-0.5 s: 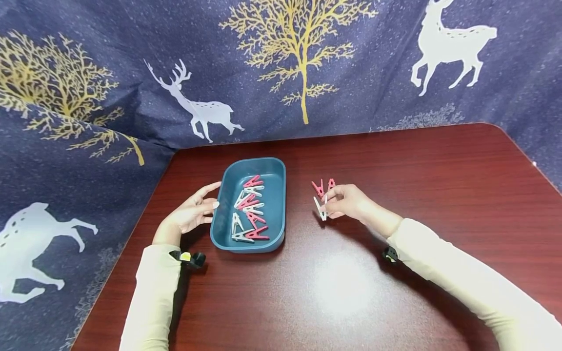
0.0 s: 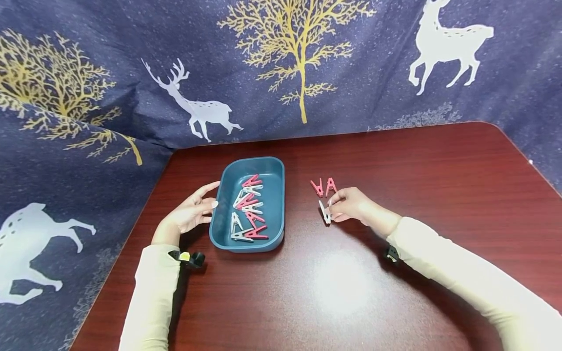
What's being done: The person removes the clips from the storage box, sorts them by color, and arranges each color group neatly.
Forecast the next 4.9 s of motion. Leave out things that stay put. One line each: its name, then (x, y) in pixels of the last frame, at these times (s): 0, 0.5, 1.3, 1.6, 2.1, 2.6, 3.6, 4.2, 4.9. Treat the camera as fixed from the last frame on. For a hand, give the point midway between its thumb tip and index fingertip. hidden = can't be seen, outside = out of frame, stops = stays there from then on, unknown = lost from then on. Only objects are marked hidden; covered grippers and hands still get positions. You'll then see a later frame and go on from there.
right hand: (328, 211) (324, 219) (328, 216) (329, 210) (313, 200) (275, 200) (234, 231) (238, 238) (238, 239)

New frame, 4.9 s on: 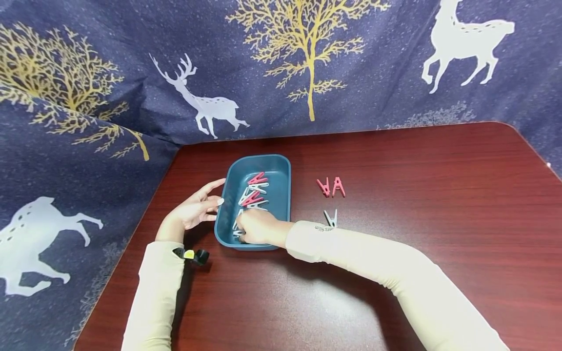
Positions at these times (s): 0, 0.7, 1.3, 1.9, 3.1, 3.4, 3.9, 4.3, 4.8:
white clothespin: (238, 233) (238, 229) (238, 230) (241, 222) (297, 206) (311, 209) (330, 215) (343, 220) (346, 222)
right hand: (243, 238) (235, 238) (235, 233) (240, 219) (297, 205) (312, 207) (330, 213) (343, 218) (347, 221)

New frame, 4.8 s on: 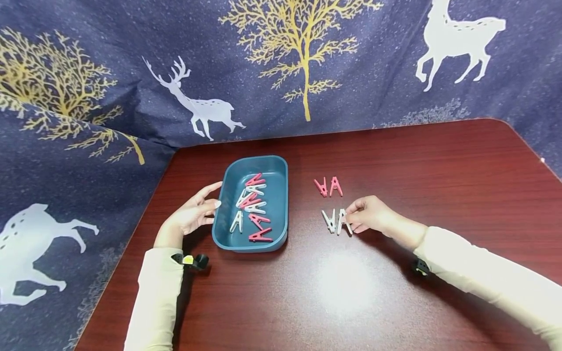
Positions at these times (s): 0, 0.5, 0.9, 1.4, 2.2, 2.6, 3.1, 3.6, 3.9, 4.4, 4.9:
right hand: (344, 220) (346, 221) (346, 220) (341, 206) (296, 193) (266, 200) (245, 213) (250, 222) stops

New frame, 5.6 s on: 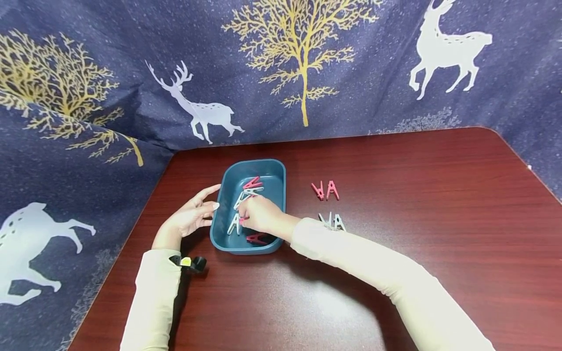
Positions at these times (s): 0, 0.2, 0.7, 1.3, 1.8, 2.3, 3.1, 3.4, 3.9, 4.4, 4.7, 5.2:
red clothespin: (243, 221) (244, 218) (254, 208) (287, 192) (313, 188) (338, 186) (348, 186) (352, 186) (356, 187) stops
right hand: (239, 224) (237, 217) (246, 204) (279, 185) (306, 180) (334, 178) (346, 180) (349, 181) (353, 182) (357, 182) stops

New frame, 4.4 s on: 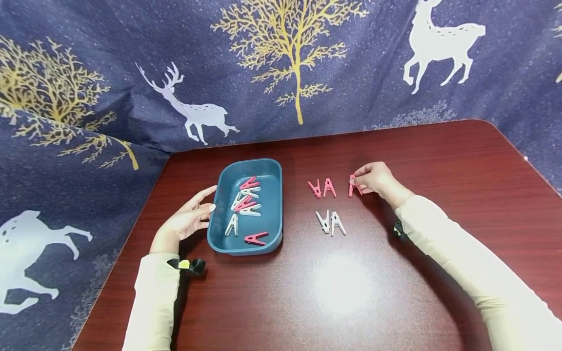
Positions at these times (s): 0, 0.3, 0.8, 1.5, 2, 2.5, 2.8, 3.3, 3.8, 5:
right hand: (353, 179) (352, 179) (354, 180) (350, 176) (326, 170) (286, 186) (267, 201) (252, 221) (255, 238) (257, 235)

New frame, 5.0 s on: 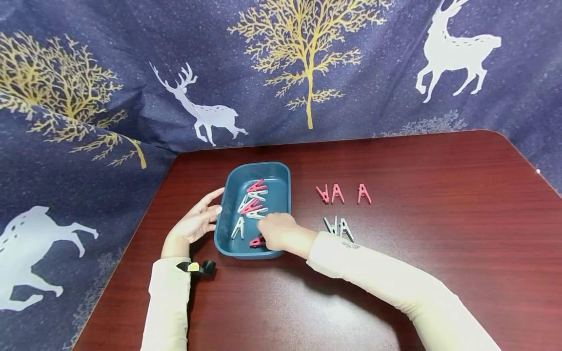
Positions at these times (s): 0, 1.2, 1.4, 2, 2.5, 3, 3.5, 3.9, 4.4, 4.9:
red clothespin: (258, 242) (261, 237) (261, 236) (260, 230) (260, 229) (261, 228) (268, 222) (280, 215) (301, 206) (327, 197)
right hand: (265, 239) (259, 233) (259, 231) (257, 226) (259, 224) (260, 219) (270, 212) (284, 204) (306, 195) (333, 186)

